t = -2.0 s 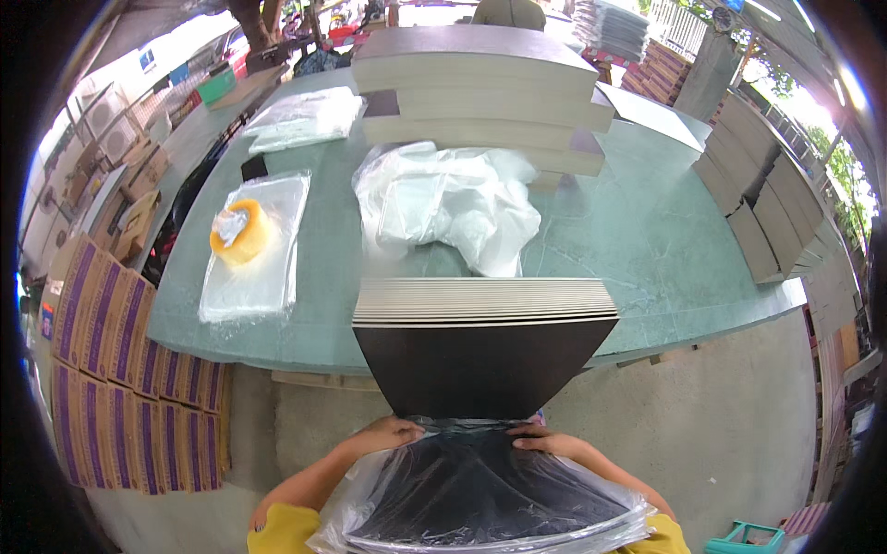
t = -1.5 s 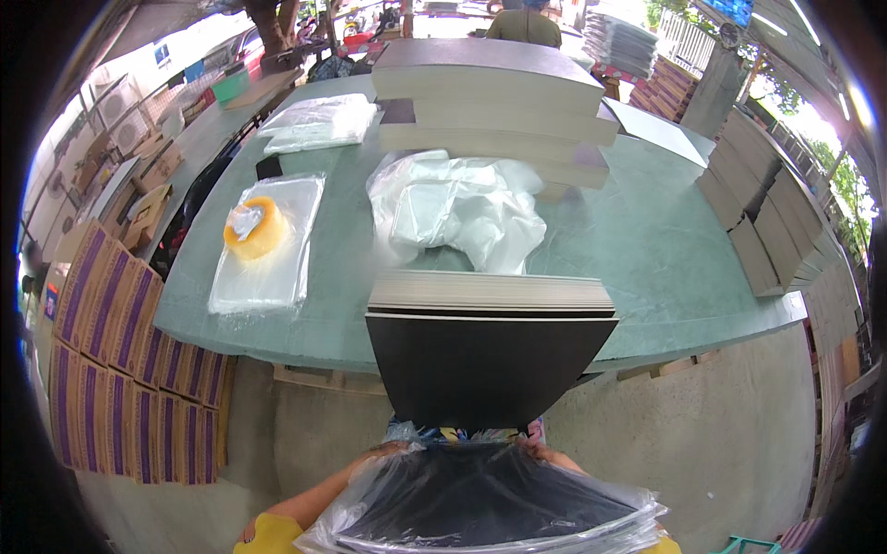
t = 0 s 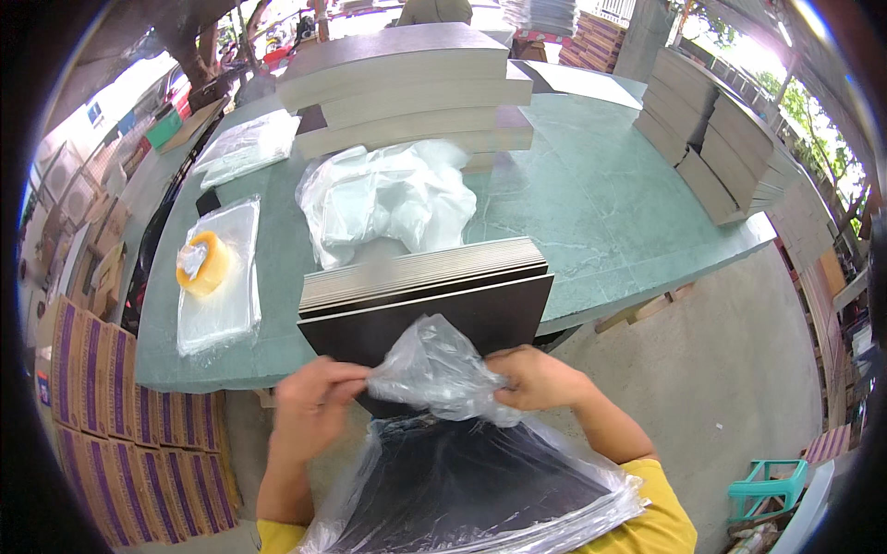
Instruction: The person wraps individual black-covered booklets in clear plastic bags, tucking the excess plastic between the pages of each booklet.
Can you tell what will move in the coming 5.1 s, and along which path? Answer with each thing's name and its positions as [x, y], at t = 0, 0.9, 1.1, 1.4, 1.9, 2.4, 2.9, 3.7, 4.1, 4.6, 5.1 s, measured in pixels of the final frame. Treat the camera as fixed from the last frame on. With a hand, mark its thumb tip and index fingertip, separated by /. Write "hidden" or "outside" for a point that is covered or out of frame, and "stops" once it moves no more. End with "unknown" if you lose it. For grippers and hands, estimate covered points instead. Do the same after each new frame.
clear plastic bag: [437, 371] [454, 368] [425, 368] [406, 406] [412, 390] [342, 376] [354, 358] [353, 374] [356, 352] [381, 348] [414, 452]
left hand: [352, 397]/[352, 373] [437, 421]/[429, 367] [432, 412]/[432, 373] [379, 371]/[373, 374] [350, 348]/[342, 365] [260, 318]/[261, 351] [325, 404]/[319, 414] [401, 428]/[384, 428] [399, 415]/[382, 421] [444, 434]/[438, 411] [404, 422]/[371, 412]
right hand: [495, 400]/[474, 380] [454, 413]/[445, 387] [462, 433]/[451, 404] [479, 452]/[466, 433] [492, 448]/[463, 410] [464, 449]/[450, 426] [436, 403]/[438, 408] [430, 365]/[428, 374] [427, 418]/[433, 409] [491, 407]/[475, 368] [458, 490]/[452, 473]

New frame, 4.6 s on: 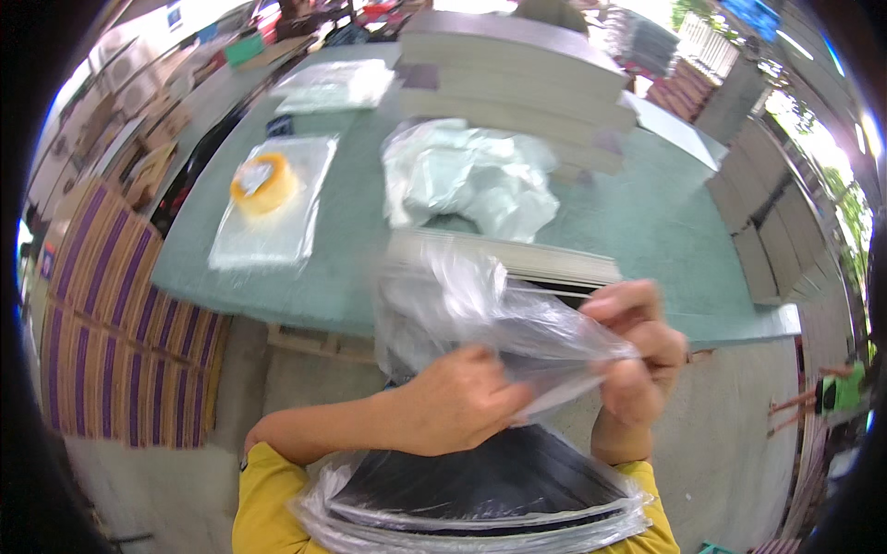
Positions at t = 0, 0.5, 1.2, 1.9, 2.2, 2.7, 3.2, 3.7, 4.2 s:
clear plastic bag: [478, 319] [481, 429] [512, 453] [554, 329] [503, 370] [475, 347] [494, 372] [482, 398] [495, 420]
black board with white back: [506, 325] [506, 325] [506, 325] [506, 325] [506, 325] [506, 325] [491, 346] [478, 404] [485, 419]
left hand: [499, 419]/[505, 396] [498, 396]/[465, 379] [466, 490]/[472, 468] [397, 393]/[406, 374] [361, 375]/[359, 369] [324, 315]/[333, 263] [340, 354]/[362, 314] [337, 387]/[345, 364] [391, 392]/[397, 390]
right hand: [586, 399]/[577, 361] [503, 477]/[493, 459] [576, 468]/[577, 460] [643, 339]/[638, 328] [617, 418]/[607, 404] [641, 354]/[636, 304] [625, 366]/[627, 326] [635, 403]/[634, 381] [535, 399]/[531, 394]

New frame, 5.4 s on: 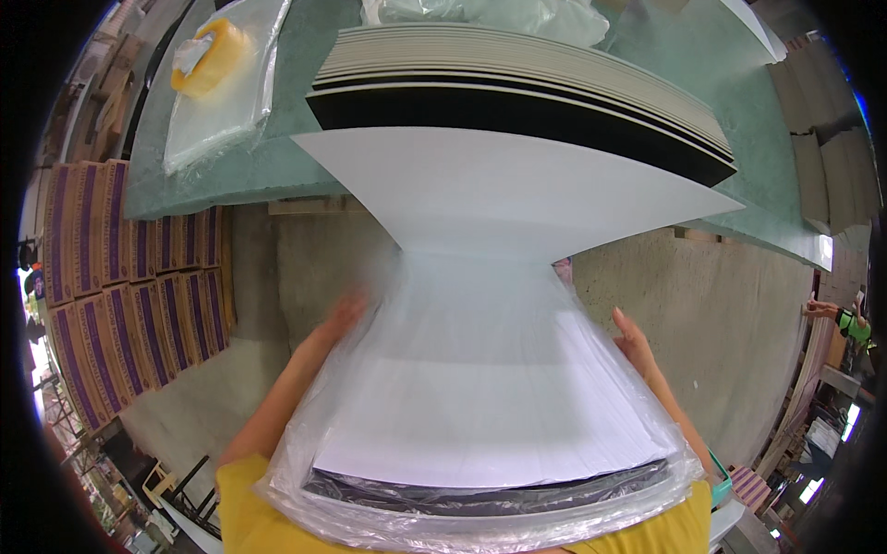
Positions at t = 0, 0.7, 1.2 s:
clear plastic bag: [482, 388] [487, 360] [493, 352]
black board with white back: [482, 381] [486, 359] [493, 352]
left hand: [377, 311]/[379, 283] [291, 149]/[294, 141] [483, 0]/outside
right hand: [604, 317]/[576, 323] [604, 391]/[536, 375] [520, 375]/[475, 336]

